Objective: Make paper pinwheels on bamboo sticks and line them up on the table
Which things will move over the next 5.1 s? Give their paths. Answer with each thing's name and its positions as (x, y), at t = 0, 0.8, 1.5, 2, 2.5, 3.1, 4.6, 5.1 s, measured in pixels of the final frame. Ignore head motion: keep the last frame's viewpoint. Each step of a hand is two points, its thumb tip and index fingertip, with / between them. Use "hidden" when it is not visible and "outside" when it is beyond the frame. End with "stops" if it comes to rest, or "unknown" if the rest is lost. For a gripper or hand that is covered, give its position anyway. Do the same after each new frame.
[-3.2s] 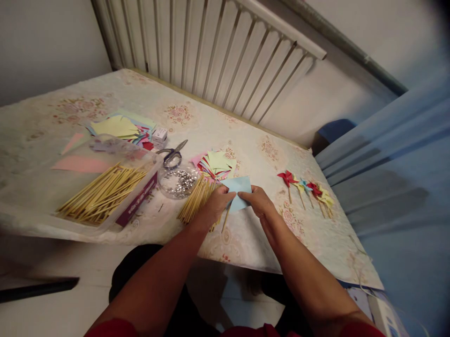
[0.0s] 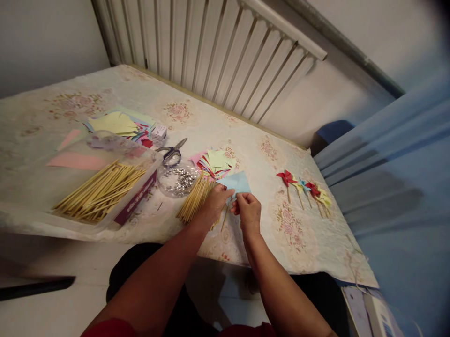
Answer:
light blue paper pinwheel: (236, 186) (238, 189) (243, 199) (242, 199) (241, 192) stops
right hand: (237, 194)/(236, 199) (257, 190)/(256, 193) (242, 202)/(240, 197) (244, 196)/(243, 194) (243, 189)/(240, 187) (242, 190)/(241, 190) (241, 196)/(241, 201) (241, 195)/(241, 201)

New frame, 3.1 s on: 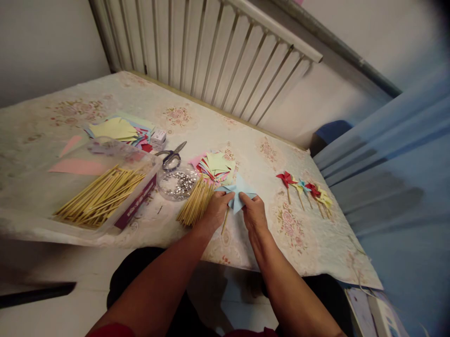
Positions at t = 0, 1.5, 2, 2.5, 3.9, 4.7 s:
right hand: (242, 193)/(240, 192) (240, 198)/(241, 203) stops

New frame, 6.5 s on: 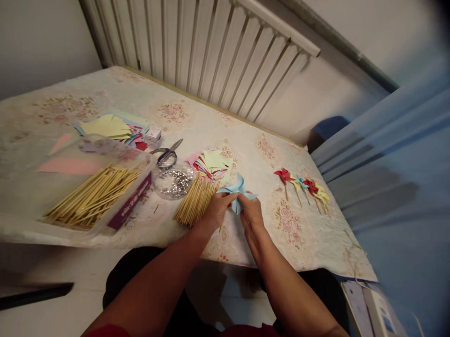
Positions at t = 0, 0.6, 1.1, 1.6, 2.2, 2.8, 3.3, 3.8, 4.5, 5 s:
left hand: (239, 194)/(241, 192) (239, 194)/(239, 193) (239, 195)/(237, 191) (235, 192)/(233, 191) (235, 194)/(232, 197) (236, 194)/(234, 196) (237, 194)/(237, 193) (238, 194)/(236, 193) (238, 194)/(236, 193) (239, 197)/(241, 196)
right hand: (239, 192)/(241, 195) (237, 195)/(239, 195) (236, 195)/(239, 196) (250, 202)/(252, 197) (239, 205)/(236, 204) (238, 197)/(238, 204) (238, 198)/(238, 204) (238, 199)/(238, 204) (238, 197)/(238, 203) (242, 197)/(242, 198)

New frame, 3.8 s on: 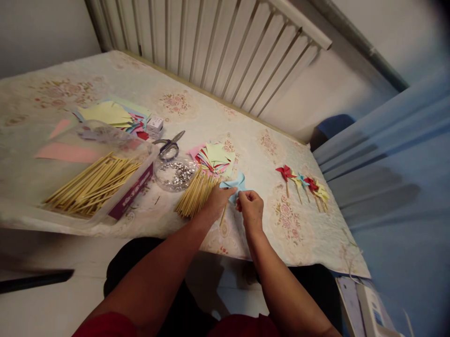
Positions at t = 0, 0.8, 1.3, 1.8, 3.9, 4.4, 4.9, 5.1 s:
small silver pin: hidden hidden hidden hidden hidden (166, 164) (213, 172) (244, 195)
right hand: (240, 193)/(240, 198) (240, 191)/(240, 198) (244, 191)/(245, 193) (241, 196)/(243, 198) (173, 178)/(171, 177) (173, 170)/(170, 172) (215, 174)/(219, 174) (244, 196)/(247, 198)

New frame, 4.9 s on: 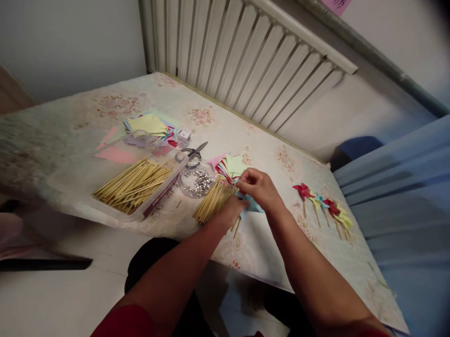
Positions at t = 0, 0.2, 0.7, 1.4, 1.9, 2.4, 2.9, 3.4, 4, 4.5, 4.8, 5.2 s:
small silver pin: (236, 183) (262, 209) hidden hidden hidden hidden hidden hidden hidden hidden (276, 216) (266, 200)
right hand: (238, 185)/(242, 186) (262, 210)/(265, 212) (269, 227)/(266, 229) (268, 229)/(262, 227) (268, 227)/(263, 227) (270, 225)/(265, 227) (270, 224)/(268, 226) (270, 224)/(268, 226) (271, 224)/(268, 226) (272, 224)/(268, 226) (276, 218)/(275, 221) (269, 204)/(266, 203)

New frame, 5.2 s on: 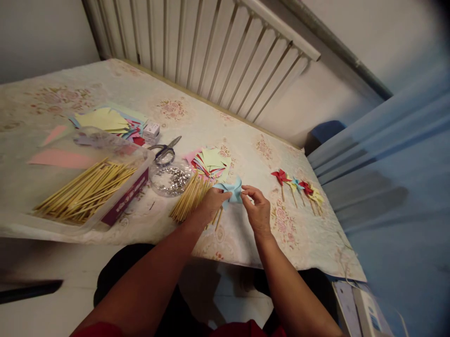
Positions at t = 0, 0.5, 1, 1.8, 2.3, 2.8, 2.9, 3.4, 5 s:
left hand: (236, 193)/(237, 192) (238, 193)/(239, 189) (237, 193)/(239, 192) (235, 196)/(233, 199) (235, 197)/(233, 200) (233, 197)/(231, 200) (233, 197)/(231, 200) (233, 196)/(231, 199) (234, 198)/(234, 198)
right hand: (244, 195)/(242, 194) (238, 196)/(236, 196) stops

